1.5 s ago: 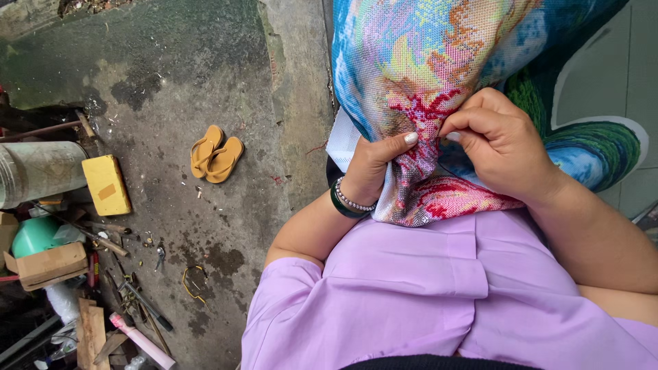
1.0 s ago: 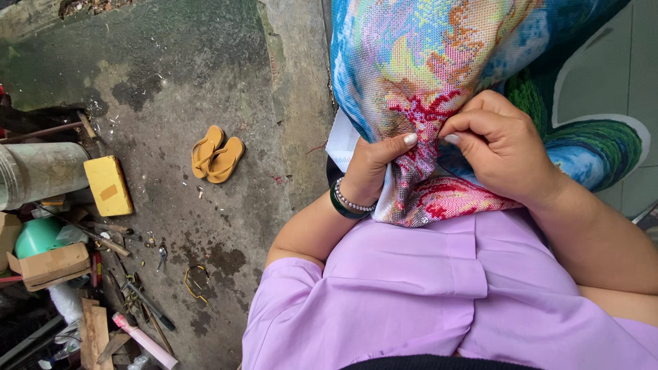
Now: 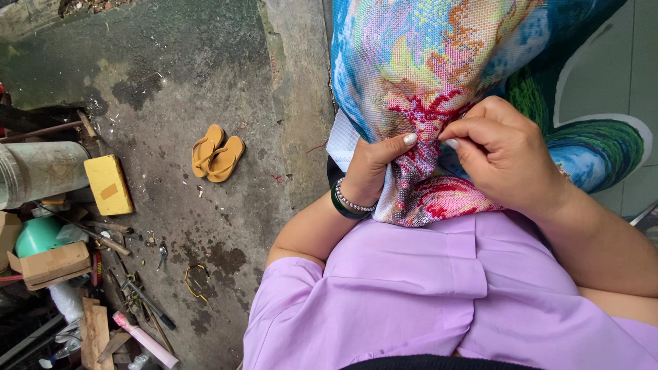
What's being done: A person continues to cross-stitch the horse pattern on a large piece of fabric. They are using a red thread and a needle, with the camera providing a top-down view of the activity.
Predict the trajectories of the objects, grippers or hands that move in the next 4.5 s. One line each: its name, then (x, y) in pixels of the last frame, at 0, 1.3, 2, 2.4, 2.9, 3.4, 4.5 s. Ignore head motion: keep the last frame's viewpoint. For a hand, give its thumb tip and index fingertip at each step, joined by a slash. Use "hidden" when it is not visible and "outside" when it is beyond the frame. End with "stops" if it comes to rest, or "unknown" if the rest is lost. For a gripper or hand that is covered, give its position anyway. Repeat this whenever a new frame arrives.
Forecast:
needle with red thread: (437, 140) (438, 139) (439, 139) (439, 139) (438, 140) (439, 140) (450, 125)
right hand: (457, 136)/(442, 133) (458, 138)/(444, 134) (449, 133)/(441, 135) (456, 135)/(445, 135) (455, 135)/(442, 135) (450, 133)/(441, 134) (462, 131)/(457, 123)

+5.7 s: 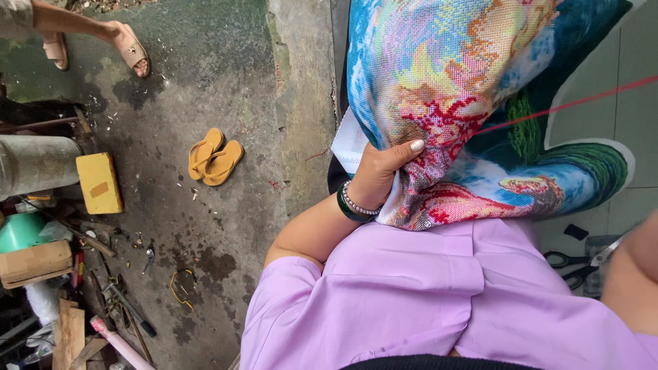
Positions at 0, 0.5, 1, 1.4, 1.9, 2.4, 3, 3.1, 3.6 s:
needle with red thread: (565, 107) (576, 99) (585, 92) (447, 144) stops
left hand: (424, 135)/(420, 119) (427, 136)/(420, 118) (425, 139)/(421, 123) (418, 145)/(422, 119) (420, 147)/(422, 116) (422, 145)/(421, 115) (425, 146)/(421, 115) stops

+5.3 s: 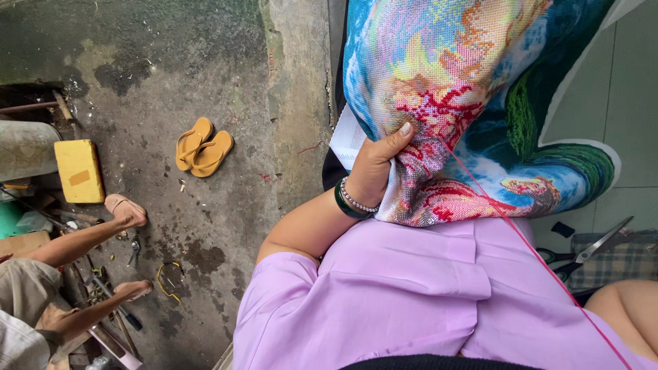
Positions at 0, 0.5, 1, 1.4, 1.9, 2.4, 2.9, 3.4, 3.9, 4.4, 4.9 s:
needle with red thread: hidden hidden (617, 188) (449, 149) stops
left hand: (411, 125)/(415, 109) (412, 126)/(415, 110) (425, 136)/(421, 108) (421, 146)/(414, 110) (424, 147)/(419, 113) (426, 148)/(420, 114) (426, 146)/(421, 115) (428, 147)/(425, 116) stops

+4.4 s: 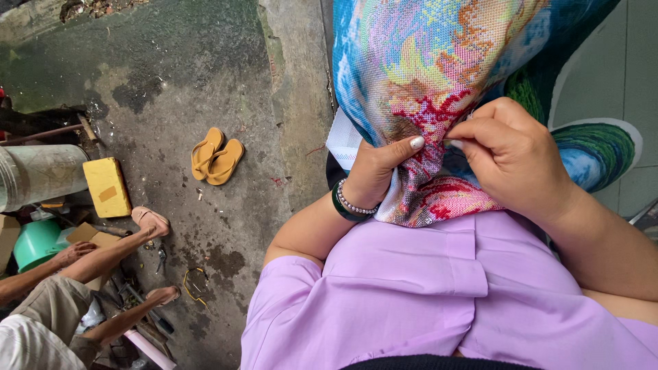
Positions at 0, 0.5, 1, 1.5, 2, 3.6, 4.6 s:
needle with red thread: (444, 139) (443, 138) (443, 140) (444, 141) (451, 132) (577, 152) (435, 135)
left hand: (423, 140)/(418, 109) (421, 139)/(418, 109) (423, 140)/(419, 110) (423, 142)/(418, 108) (426, 143)/(421, 111) (418, 127)/(413, 111) (411, 136)/(413, 104)
right hand: (463, 136)/(450, 133) (472, 140)/(449, 136) (470, 137)/(447, 134) (467, 136)/(447, 135) (453, 139)/(459, 131) (602, 180)/(596, 175) (463, 142)/(446, 132)

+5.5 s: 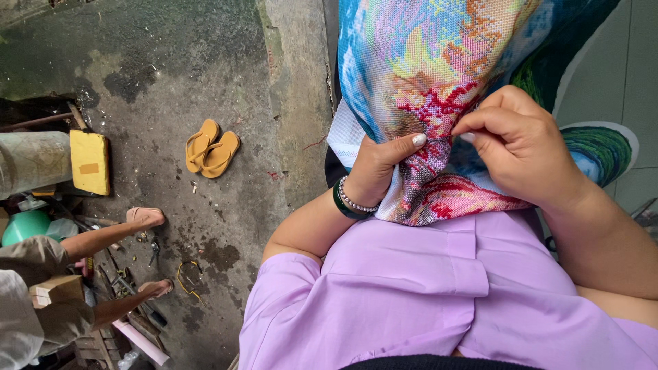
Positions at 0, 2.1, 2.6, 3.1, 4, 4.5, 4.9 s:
needle with red thread: (450, 136) hidden hidden (535, 213) (445, 138) stops
left hand: (424, 136)/(420, 102) (423, 122)/(418, 105) (416, 124)/(411, 104) (421, 133)/(415, 95) (421, 137)/(414, 104) stops

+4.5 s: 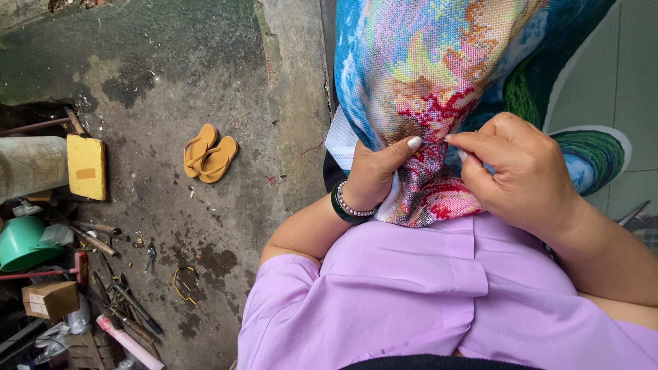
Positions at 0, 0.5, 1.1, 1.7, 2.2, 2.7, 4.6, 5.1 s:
needle with red thread: (442, 140) (443, 142) (447, 141) (446, 142) (448, 141) (448, 134) hidden (486, 123)
right hand: (468, 150)/(448, 138) (468, 151)/(453, 140) (463, 136)/(448, 135) (461, 133)/(447, 137) (461, 134)/(449, 136) (456, 139)/(459, 129) unknown

